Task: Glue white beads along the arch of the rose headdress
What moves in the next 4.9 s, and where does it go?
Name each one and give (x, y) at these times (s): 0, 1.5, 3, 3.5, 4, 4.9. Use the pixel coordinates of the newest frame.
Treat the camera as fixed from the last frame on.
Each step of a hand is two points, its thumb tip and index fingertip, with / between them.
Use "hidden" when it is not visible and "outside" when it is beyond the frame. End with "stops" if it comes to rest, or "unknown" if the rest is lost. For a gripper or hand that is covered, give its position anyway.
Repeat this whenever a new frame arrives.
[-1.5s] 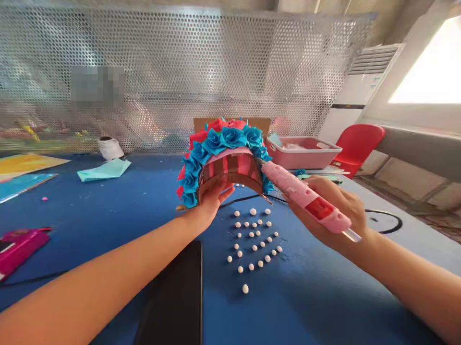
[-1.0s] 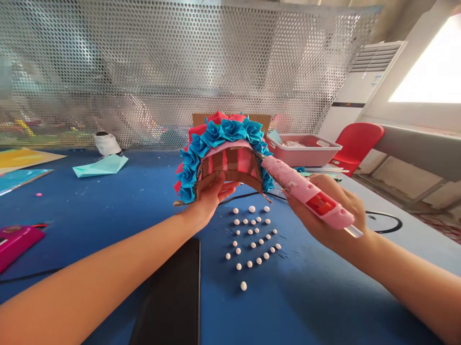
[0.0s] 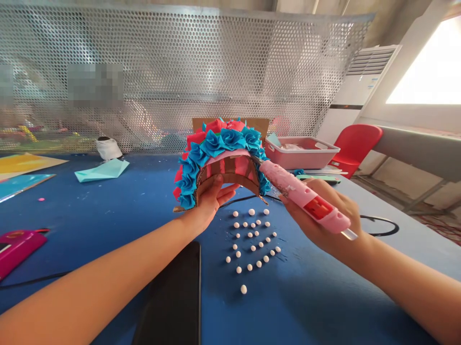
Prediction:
pink hot glue gun: (304, 196) (306, 193) (302, 212) (314, 197) stops
right hand: (290, 197)/(296, 200) (285, 195)/(284, 188) (281, 214)/(288, 200) (287, 198)/(291, 190) (286, 197)/(295, 195) (284, 196)/(306, 204)

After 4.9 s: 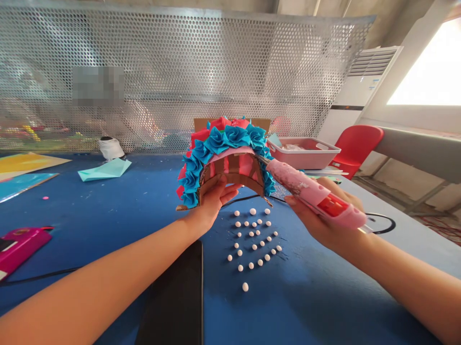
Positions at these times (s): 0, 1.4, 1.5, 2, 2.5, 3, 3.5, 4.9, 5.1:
blue and red rose headdress: (226, 157) (226, 157) (226, 157) (227, 157) (227, 156) (227, 156) (226, 156) (201, 155) (200, 145)
pink hot glue gun: (314, 195) (312, 198) (312, 200) (312, 198) (310, 200) (309, 198) (308, 197) (328, 221) (328, 221)
left hand: (226, 175)/(232, 176) (227, 175)/(230, 178) (229, 176)/(230, 178) (228, 176)/(231, 179) (228, 176)/(231, 177) (227, 175)/(230, 177) (227, 175)/(230, 180) (210, 171)/(208, 163) (209, 170)/(212, 163)
right hand: (285, 195)/(306, 203) (286, 198)/(292, 198) (286, 201)/(291, 195) (288, 199)/(293, 192) (287, 203)/(291, 193) (288, 200)/(293, 191) (288, 200)/(299, 202) (351, 190)/(337, 192) (304, 195)/(297, 199)

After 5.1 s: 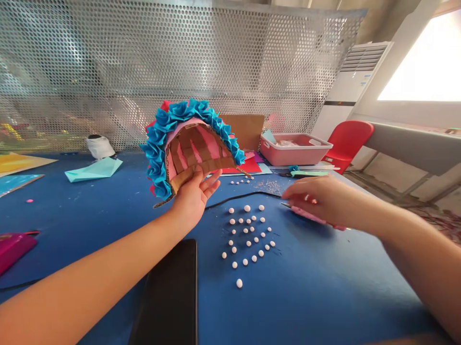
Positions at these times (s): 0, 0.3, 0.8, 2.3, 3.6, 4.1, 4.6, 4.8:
blue and red rose headdress: (192, 145) (193, 157) (207, 163) (210, 166) (209, 163) (208, 161) (212, 164) (214, 164)
pink hot glue gun: (317, 217) (317, 217) (317, 217) (317, 217) (317, 217) (320, 218) (324, 221) (291, 216)
white bead: (262, 219) (262, 221) (297, 158) (240, 160) (237, 149) (235, 145) (250, 151) (252, 153)
left hand: (202, 170)/(204, 163) (205, 179)/(211, 178) (212, 181)/(218, 182) (216, 181)/(218, 177) (213, 182)/(216, 180) (209, 178)/(208, 172) (206, 185)/(207, 176) (209, 185)/(209, 175)
right hand: (296, 193)/(289, 196) (264, 215)/(263, 217) (299, 163)/(294, 158) (257, 163)/(243, 168) (301, 180)/(293, 177) (313, 191)/(304, 188) (307, 196)/(290, 189) (285, 206)/(273, 197)

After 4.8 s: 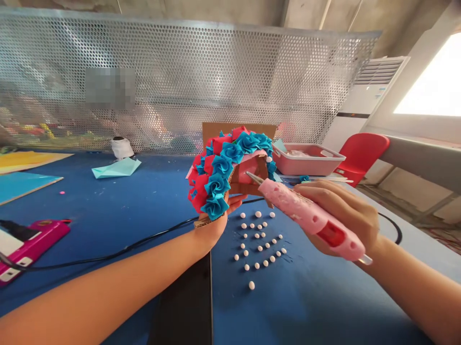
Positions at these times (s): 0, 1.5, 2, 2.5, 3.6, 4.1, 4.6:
white bead: (269, 159) (279, 166) hidden hidden (277, 165) stops
right hand: (302, 209)/(292, 200) (302, 204)/(305, 210) (301, 204)/(299, 205) (300, 206)/(297, 203) (299, 209)/(301, 204) (303, 204)/(308, 211) (302, 205)/(301, 206)

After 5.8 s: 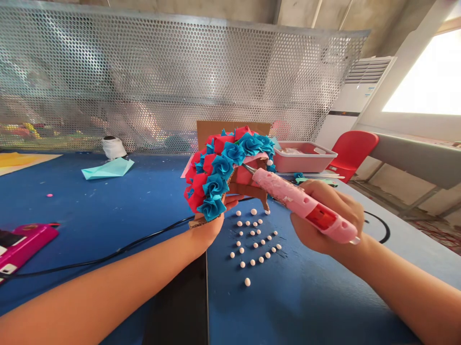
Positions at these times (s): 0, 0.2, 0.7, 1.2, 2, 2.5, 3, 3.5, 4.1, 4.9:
blue and red rose headdress: (228, 169) (228, 169) (228, 169) (228, 169) (209, 161) stops
pink hot glue gun: (303, 205) (301, 205) (305, 204) (305, 203) (313, 211) (320, 210) stops
white bead: (269, 163) (269, 163) (269, 163) (269, 163) (228, 143) (235, 145) (238, 148) (237, 147) (246, 150) hidden
white bead: (239, 223) (239, 223) (239, 223) (239, 223) (239, 223) (239, 223) (237, 223) (237, 223) (230, 164) (211, 159)
left hand: (223, 186)/(223, 177) (220, 187)/(220, 177) (221, 188)/(219, 177) (217, 187)/(215, 177) (209, 179)/(209, 172) (212, 180)/(213, 172) (213, 180)/(213, 175) (211, 180)/(214, 175) (215, 180)/(211, 169) (220, 179)/(215, 167)
right hand: (299, 203)/(298, 205) (295, 204)/(291, 197) (301, 202)/(299, 203) (301, 202)/(304, 205) (336, 209)/(313, 208) (281, 211)/(270, 213) (237, 222)/(237, 224) (238, 223)/(240, 228) (240, 168)/(233, 168) (228, 160)/(215, 162)

